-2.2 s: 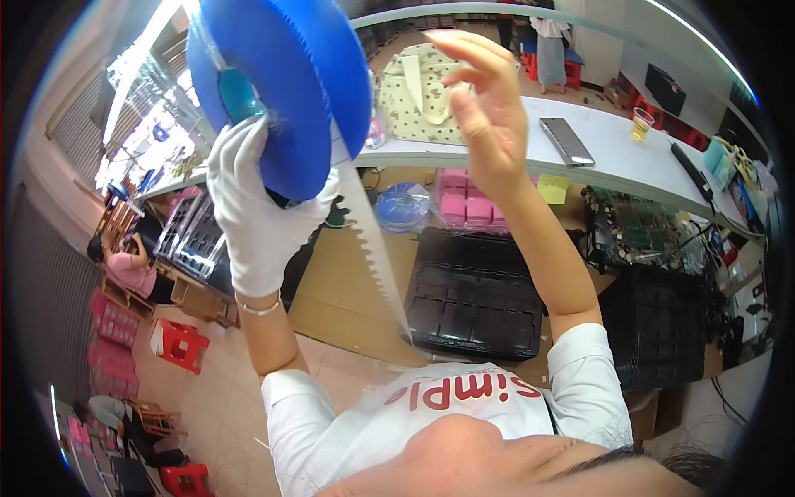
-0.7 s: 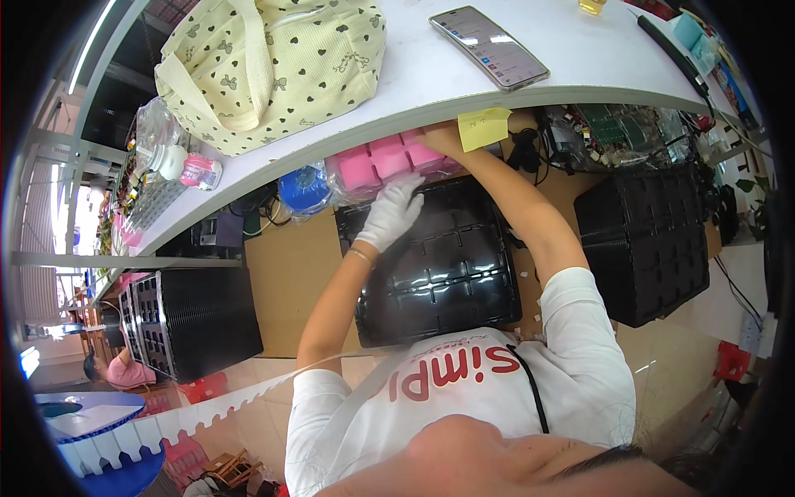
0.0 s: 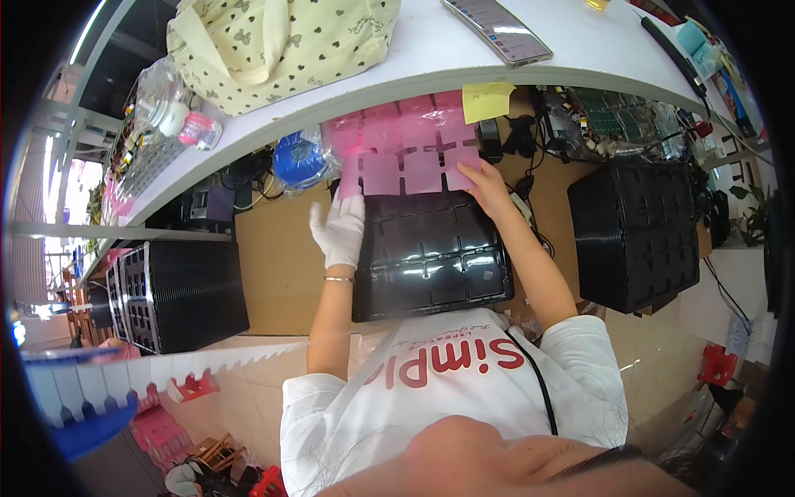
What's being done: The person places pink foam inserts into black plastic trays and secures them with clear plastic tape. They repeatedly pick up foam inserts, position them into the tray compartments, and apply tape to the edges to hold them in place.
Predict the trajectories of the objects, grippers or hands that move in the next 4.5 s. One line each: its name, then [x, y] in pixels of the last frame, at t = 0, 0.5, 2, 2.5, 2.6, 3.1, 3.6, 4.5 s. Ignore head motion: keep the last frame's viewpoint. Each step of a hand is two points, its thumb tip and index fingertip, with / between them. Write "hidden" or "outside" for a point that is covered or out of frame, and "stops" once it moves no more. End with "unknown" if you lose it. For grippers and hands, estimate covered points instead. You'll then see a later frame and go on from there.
pink foam insert: [407, 152] [415, 202] [419, 234] [419, 235] [420, 234] [418, 233] [421, 229] [309, 252]
black plastic tray: [430, 251] [430, 251] [430, 251] [430, 251] [430, 251] [418, 236] [421, 233] [310, 253]
left hand: [325, 199]/[342, 187] [356, 257]/[347, 253] [366, 169]/[365, 163] [371, 220]/[369, 200] [368, 218]/[362, 196] [380, 292]/[382, 271] [358, 297]/[346, 294] [270, 294]/[256, 305]
right hand: [462, 165]/[459, 159] [484, 244]/[489, 242] [489, 271]/[499, 255] [465, 207]/[463, 189] [460, 202]/[457, 181] [477, 282]/[470, 267] [500, 275]/[506, 247] [526, 272]/[532, 249]

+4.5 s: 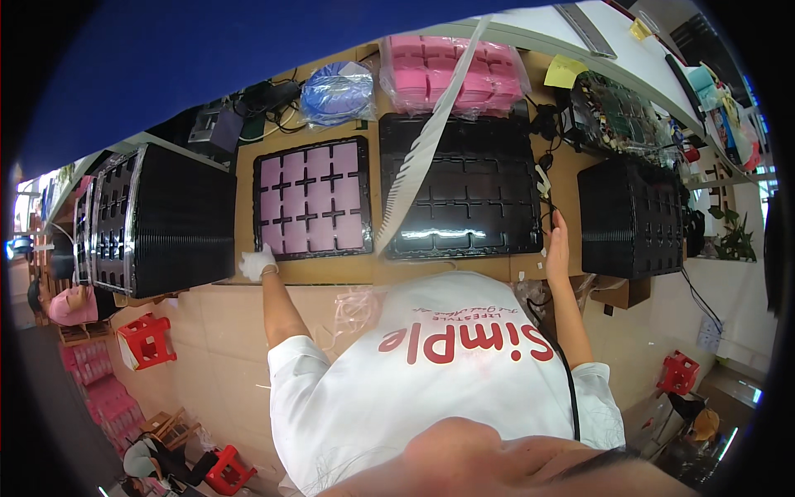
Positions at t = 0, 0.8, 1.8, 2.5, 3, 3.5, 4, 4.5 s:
strip of white tape tabs: [422, 149] [386, 165] [330, 208] [306, 226] [303, 222] [305, 227] [303, 213] [357, 193]
small white tape tab: hidden hidden hidden [383, 139] [386, 139] [392, 142] [439, 194] hidden
left hand: [262, 239]/[243, 250] [393, 260]/[390, 254] [433, 226]/[433, 228] [393, 220]/[393, 226] [392, 218]/[392, 225] [392, 219]/[391, 226] [405, 219]/[404, 222] [451, 204]/[449, 212]
right hand: [555, 227]/[559, 209] [441, 260]/[433, 271] [449, 237]/[450, 234] [389, 136]/[390, 134] [390, 134]/[391, 131] [393, 142]/[397, 139] [429, 182]/[425, 188] [469, 217]/[472, 214]

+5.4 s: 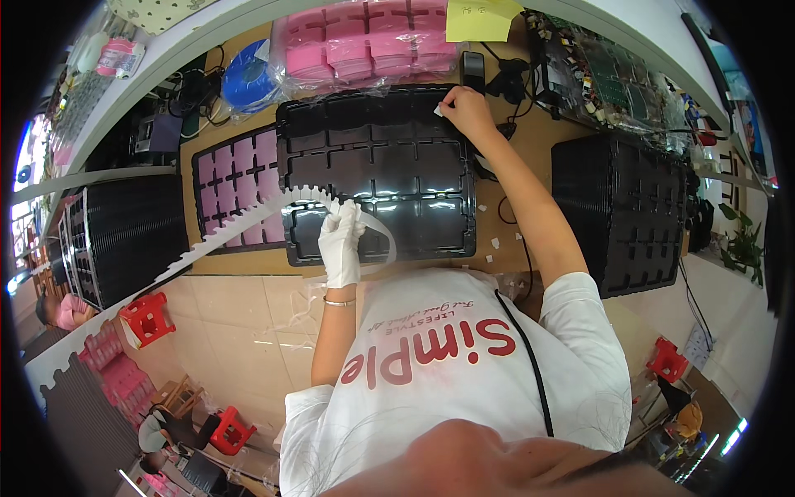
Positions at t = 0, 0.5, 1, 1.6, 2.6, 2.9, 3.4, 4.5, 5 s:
strip of white tape tabs: [261, 211] [248, 225] [199, 257] [207, 266] [202, 279] [253, 277] [279, 281] [286, 284] [285, 291]
left hand: [348, 205]/[350, 212] [347, 210]/[347, 213] [325, 240]/[326, 237] [292, 252]/[295, 260] [335, 245]/[334, 247] [369, 234]/[367, 240] stops
right hand: [440, 107]/[449, 105] [448, 118]/[450, 117] [347, 244]/[349, 239] [316, 230]/[319, 224] [350, 250]/[352, 242] [435, 234]/[438, 230] [446, 217]/[451, 211] [449, 223]/[454, 217] [450, 231]/[452, 224]

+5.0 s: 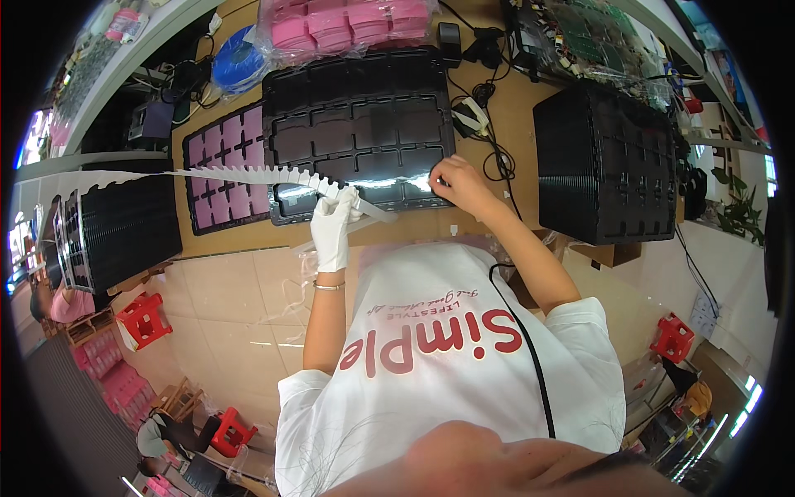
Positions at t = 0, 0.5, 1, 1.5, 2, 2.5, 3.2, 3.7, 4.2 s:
strip of white tape tabs: [248, 175] [230, 227] [145, 163] stops
pink foam insert: hidden hidden hidden [331, 29] [327, 21] [340, 44] [354, 132] [351, 131] [361, 136]
left hand: [349, 193]/[347, 203] [327, 281]/[316, 270] [293, 100]/[288, 95] [340, 64]/[339, 61] [379, 49]/[362, 26] [268, 76]/[277, 75] [294, 207]/[293, 216] [273, 190]/[264, 201] [300, 66]/[299, 59]
right hand: [434, 186]/[437, 179] [538, 255]/[546, 246] [387, 49]/[379, 40] [370, 30]/[370, 26] outside [415, 57]/[415, 56] [431, 172]/[443, 158] [441, 166]/[452, 152] [370, 56]/[365, 47]

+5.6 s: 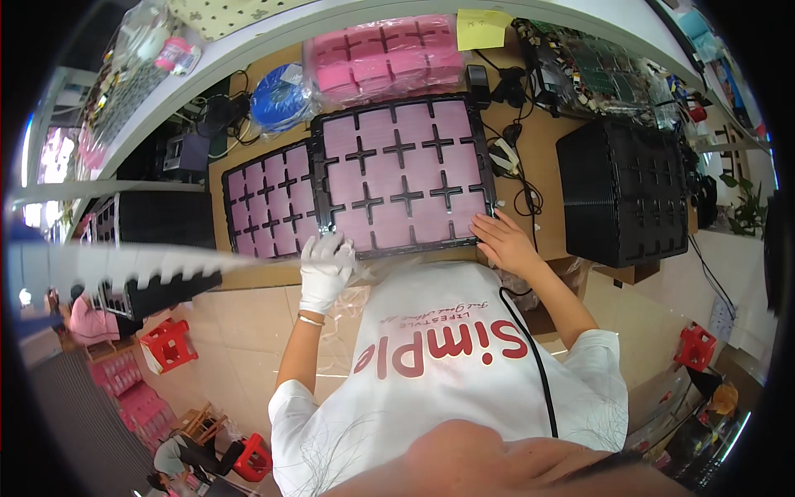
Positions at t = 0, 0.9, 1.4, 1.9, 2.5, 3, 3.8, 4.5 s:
strip of white tape tabs: [174, 261] [174, 261] [174, 261] [174, 261] [235, 273] [250, 236] [231, 231] [229, 227]
pink foam insert: [402, 174] [244, 200] [281, 210] [272, 203] [264, 206] stops
black plastic tray: [404, 178] [243, 204] [279, 213] [271, 206] stops
left hand: [348, 257]/[347, 247] [203, 261]/[200, 262] [309, 238]/[297, 224] [326, 216]/[314, 200] [326, 249]/[333, 236] [367, 230]/[370, 235] [336, 217]/[339, 224] [334, 216]/[336, 224]
right hand: [482, 242]/[478, 230] [518, 203]/[523, 179] [500, 214]/[507, 192] [490, 210]/[493, 190] [381, 257]/[376, 249] [384, 244]/[385, 239] [340, 130]/[345, 128] [338, 143]/[343, 140]

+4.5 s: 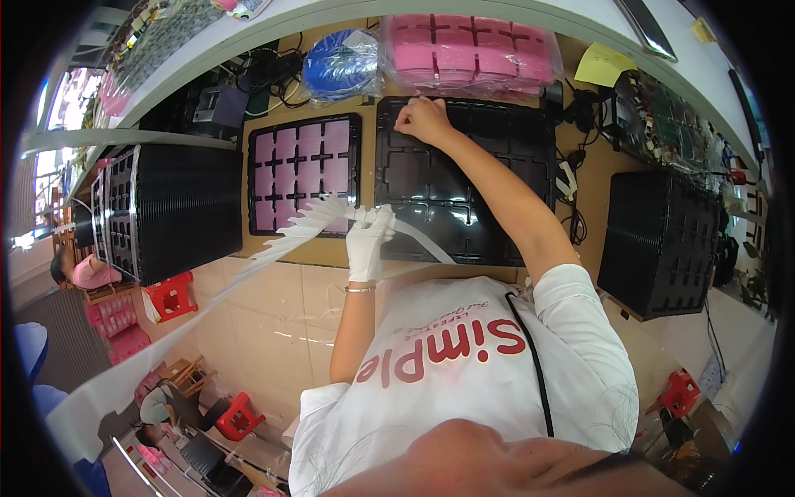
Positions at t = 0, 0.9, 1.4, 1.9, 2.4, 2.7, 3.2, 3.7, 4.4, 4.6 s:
strip of white tape tabs: [298, 231] [408, 214] [408, 223] [393, 234] [385, 228] [369, 238] [344, 248] [294, 247] [318, 237] [316, 238]
small white tape tab: hidden [493, 181] [521, 128] [526, 129] [524, 128] [522, 162] hidden hidden hidden hidden
left hand: [388, 208]/[388, 217] [446, 203]/[449, 205] [444, 213]/[445, 209] [439, 214]/[442, 213] [436, 217]/[440, 214] [425, 229]/[422, 226] [405, 243]/[408, 243] [374, 240]/[375, 242] stops
right hand: [400, 127]/[407, 125] [501, 183]/[503, 183] [522, 127]/[529, 125] [529, 129]/[534, 128] [525, 125]/[532, 125] [526, 158]/[527, 157] [422, 250]/[425, 245] [401, 227]/[406, 224] [404, 220]/[409, 215] [407, 233]/[410, 229]

